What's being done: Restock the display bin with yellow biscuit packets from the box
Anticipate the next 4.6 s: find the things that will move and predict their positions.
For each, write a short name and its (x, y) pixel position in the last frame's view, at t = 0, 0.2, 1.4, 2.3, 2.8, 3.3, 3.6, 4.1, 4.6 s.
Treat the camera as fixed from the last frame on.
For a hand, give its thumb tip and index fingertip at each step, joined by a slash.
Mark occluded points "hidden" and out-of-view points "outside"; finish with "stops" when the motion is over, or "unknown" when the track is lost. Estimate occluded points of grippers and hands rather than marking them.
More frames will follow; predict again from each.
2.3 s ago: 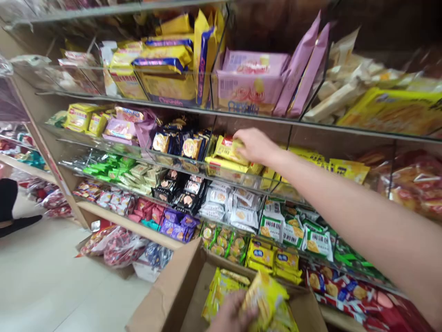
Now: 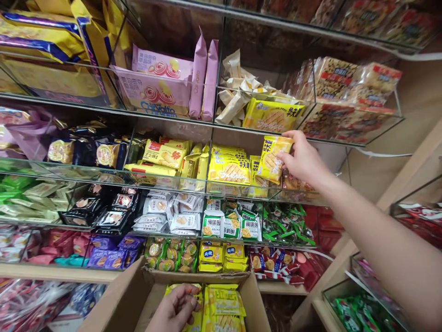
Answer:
yellow waffle biscuit packet: (274, 159) (261, 175) stops
yellow waffle biscuit packet: hidden hidden hidden hidden hidden (216, 283) (229, 265) (219, 277) (202, 267)
left hand: (199, 295)/(200, 295) (198, 301)/(199, 303) (170, 324)/(180, 310) outside/(180, 309) unknown
right hand: (276, 157)/(278, 140) (268, 169)/(263, 157) (250, 238)/(244, 225) (229, 319)/(220, 313) unknown

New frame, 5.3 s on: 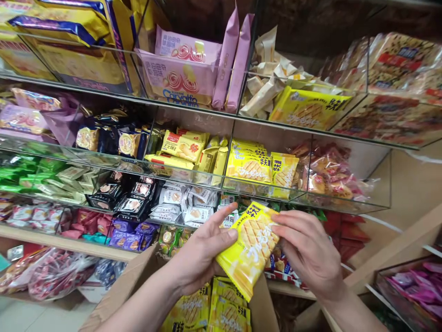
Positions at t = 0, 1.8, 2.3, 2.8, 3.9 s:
yellow waffle biscuit packet: (249, 247) (274, 151) (276, 154) (280, 160) (283, 157)
right hand: (283, 237)/(274, 229) (273, 151)/(271, 149) (276, 155)/(275, 158) (276, 153)/(264, 151) (271, 144)/(267, 148)

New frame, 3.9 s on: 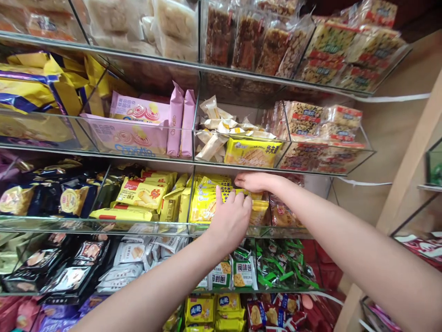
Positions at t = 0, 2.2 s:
left hand: (244, 209)/(249, 203) outside
right hand: (236, 182)/(236, 185) outside

